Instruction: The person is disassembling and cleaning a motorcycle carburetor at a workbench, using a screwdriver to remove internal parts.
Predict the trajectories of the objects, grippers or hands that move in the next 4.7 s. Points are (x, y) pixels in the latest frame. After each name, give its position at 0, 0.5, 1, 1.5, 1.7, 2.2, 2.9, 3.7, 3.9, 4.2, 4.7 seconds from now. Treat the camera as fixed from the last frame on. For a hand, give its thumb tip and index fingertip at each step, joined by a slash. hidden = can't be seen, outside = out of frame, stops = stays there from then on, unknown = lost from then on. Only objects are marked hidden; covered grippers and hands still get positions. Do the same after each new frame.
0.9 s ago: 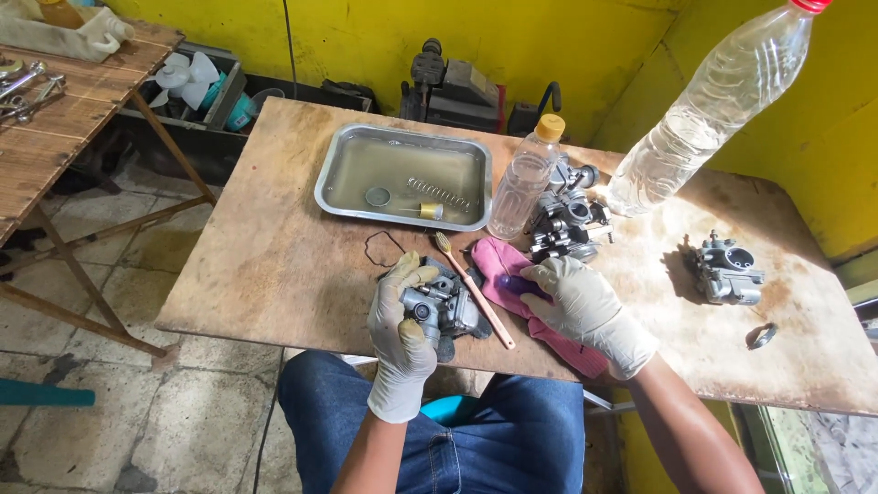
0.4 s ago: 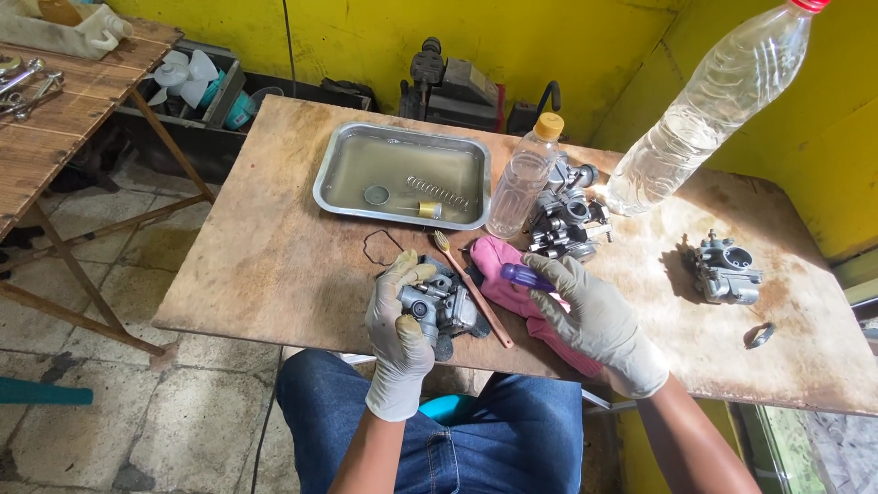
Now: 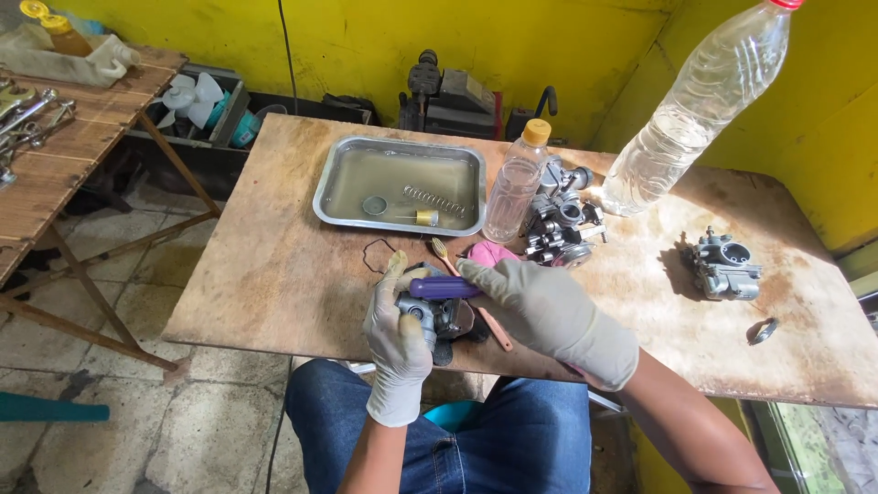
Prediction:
purple-handled screwdriver: (444, 288) (429, 290) (407, 287) (407, 286) (409, 287) (411, 291) (443, 282) (562, 311) (563, 309) (542, 343) (523, 377)
screwdriver shaft with red collar: hidden hidden (535, 265) (514, 275) (499, 277) (465, 288) (499, 274) (572, 303) (562, 299) (519, 325) (499, 357)
left hand: (414, 310)/(422, 268) (400, 292)/(419, 284) (376, 289)/(401, 287) (374, 294)/(391, 288) (377, 293)/(394, 286) (388, 292)/(403, 284) (386, 298)/(398, 267) (373, 289)/(400, 262) (373, 290)/(400, 265) (380, 290)/(404, 277) (428, 283)/(424, 261)
right hand: (478, 301)/(463, 263) (471, 298)/(452, 263) (522, 274)/(519, 257) (530, 270)/(522, 261) (524, 274)/(500, 266) (476, 291)/(463, 274) (512, 268)/(494, 255) (531, 309)/(540, 286) (535, 310)/(540, 280) (529, 354)/(517, 326) (515, 390)/(505, 354)

